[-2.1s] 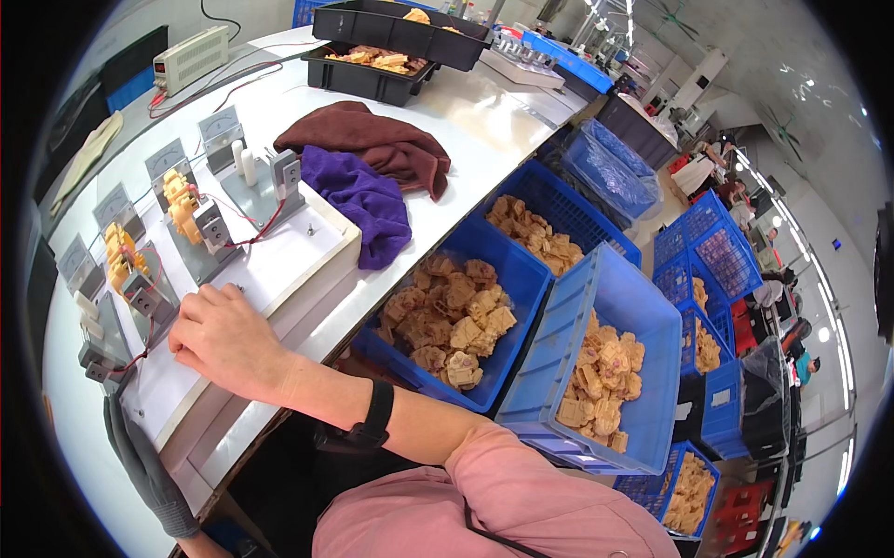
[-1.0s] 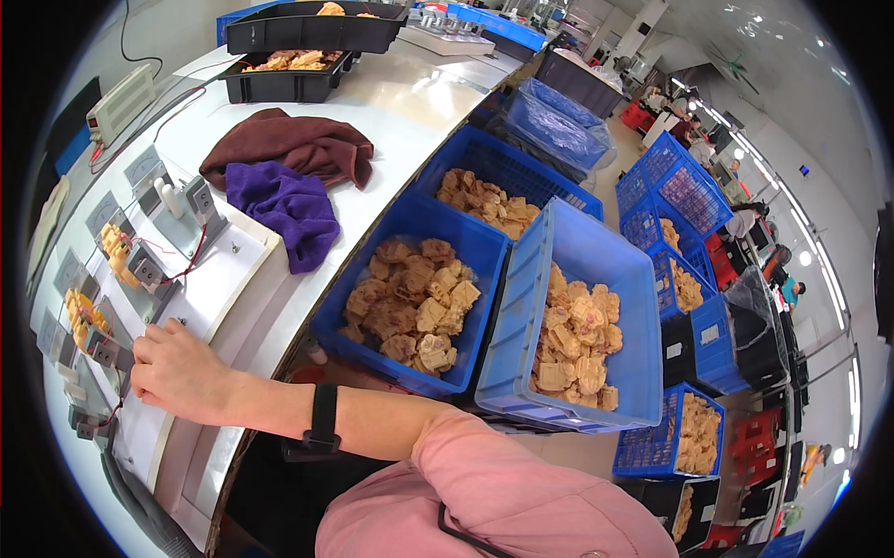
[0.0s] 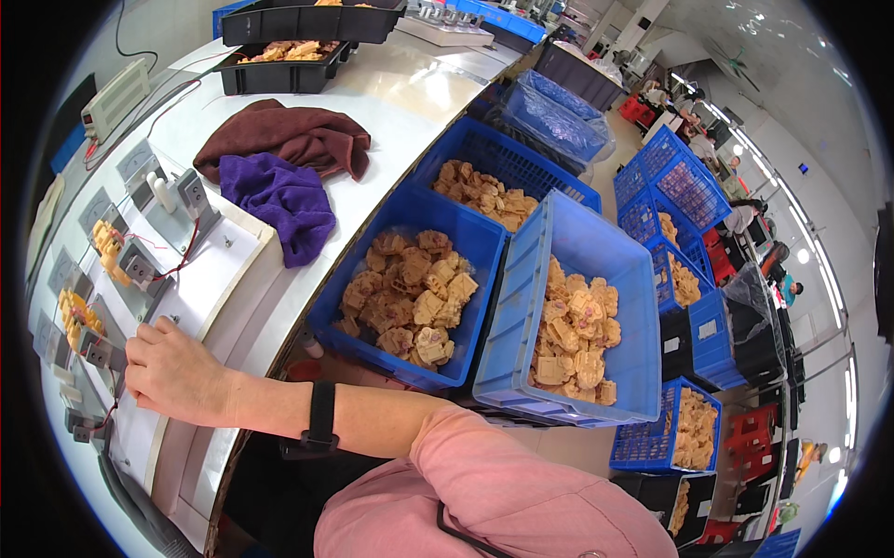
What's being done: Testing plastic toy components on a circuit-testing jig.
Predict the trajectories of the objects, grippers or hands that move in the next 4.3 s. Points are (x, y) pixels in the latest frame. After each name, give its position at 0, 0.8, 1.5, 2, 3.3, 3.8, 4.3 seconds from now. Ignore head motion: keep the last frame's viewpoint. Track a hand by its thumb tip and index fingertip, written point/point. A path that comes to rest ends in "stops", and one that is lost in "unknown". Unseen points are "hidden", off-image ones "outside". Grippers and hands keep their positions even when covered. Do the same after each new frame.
right hand: (142, 397)/(147, 390) (147, 397)/(149, 386) (166, 397)/(160, 387) unknown

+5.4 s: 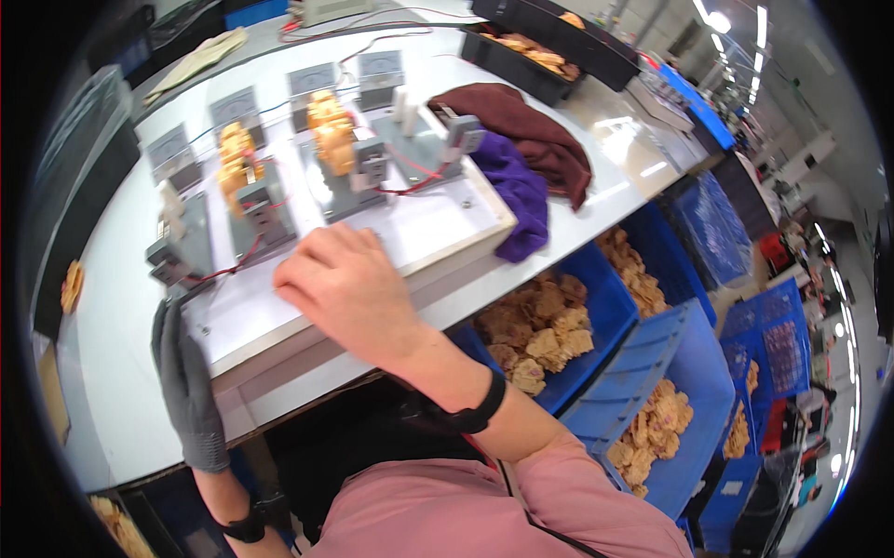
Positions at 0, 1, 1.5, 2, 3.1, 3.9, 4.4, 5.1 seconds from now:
yellow plastic toy gearbox: (237, 160) (237, 160) (237, 160) (236, 167) (601, 283) hidden hidden hidden
left hand: (185, 343)/(176, 308) (196, 342)/(183, 303) (141, 321)/(110, 259) (208, 213)/(238, 105) (327, 385)/(340, 306) (245, 377)/(227, 349) (241, 391)/(230, 360) (238, 388)/(223, 356)
right hand: (287, 291)/(291, 284) (294, 282)/(302, 280) (296, 253)/(305, 210) (267, 247)/(277, 189) (588, 297)/(608, 264) (465, 261)/(459, 243) (396, 238)/(399, 232) (391, 246)/(388, 235)

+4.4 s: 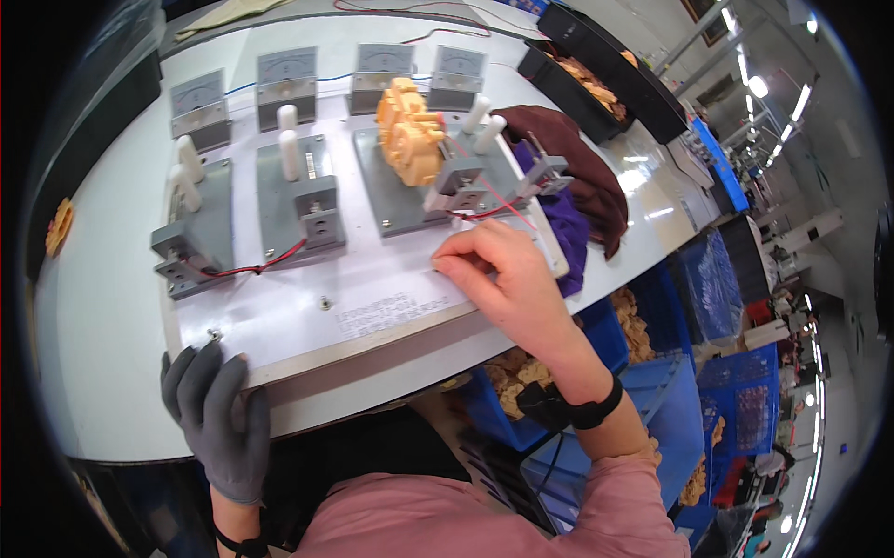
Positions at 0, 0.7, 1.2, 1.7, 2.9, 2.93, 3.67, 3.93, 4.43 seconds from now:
left hand: (240, 399)/(233, 366) (236, 394)/(224, 360) (220, 385)/(210, 351) (219, 382)/(209, 347) (243, 392)/(231, 364) (244, 391)/(232, 364) (246, 387)/(234, 360) (247, 387)/(232, 360) (351, 190)/(412, 118)
right hand: (445, 264)/(449, 257) (440, 272)/(438, 259) (432, 273)/(432, 261) (429, 272)/(431, 265) (441, 275)/(442, 265) (440, 275)/(442, 264) (444, 263)/(448, 256) (445, 262)/(450, 250) (436, 216)/(457, 184)

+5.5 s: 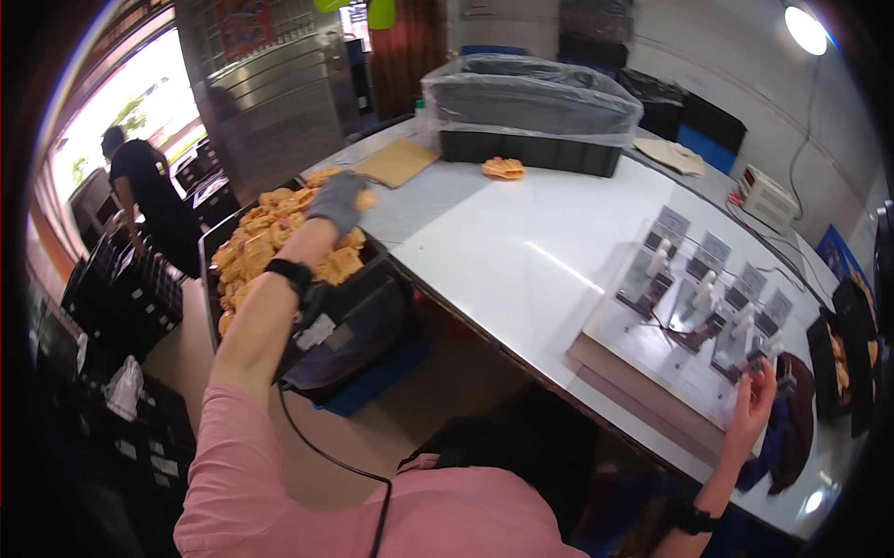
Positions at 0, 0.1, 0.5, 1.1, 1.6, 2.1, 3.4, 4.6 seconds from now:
yellow plastic toy gearbox: (362, 199) (335, 220) hidden hidden hidden hidden hidden hidden
yellow plastic toy gearbox: (503, 169) (503, 169) (503, 169) (503, 169) (508, 177) (526, 219) (613, 224) (661, 249)
left hand: (365, 210)/(372, 189) (328, 229)/(331, 206) (472, 256)/(477, 230) (493, 196)/(492, 162) (501, 193)/(500, 172) (512, 229)/(514, 203) (601, 207)/(612, 205) (639, 264)/(648, 240)
right hand: (747, 383)/(763, 362) (749, 384)/(762, 366) (699, 428)/(697, 430) (720, 485)/(707, 490) (642, 389)/(660, 361) (649, 314)/(670, 293) (642, 307)/(653, 286) (646, 312)/(659, 304)

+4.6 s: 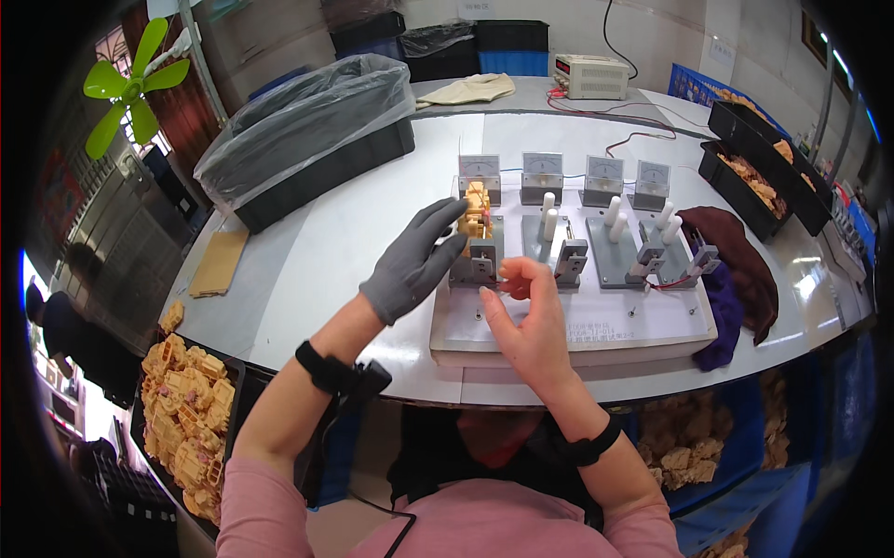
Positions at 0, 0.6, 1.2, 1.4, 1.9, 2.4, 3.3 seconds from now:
left hand: (457, 243)/(457, 208) (359, 323)/(358, 314) (363, 322)/(361, 314) (364, 319)/(364, 312) (352, 314)/(348, 304) (348, 303)/(344, 292) (345, 301)/(341, 290)
right hand: (489, 295)/(499, 276) (484, 295)/(490, 293) (490, 306)/(490, 299) (491, 304)/(492, 296) (472, 300)/(474, 297) (464, 290)/(468, 289) (460, 288)/(465, 286)

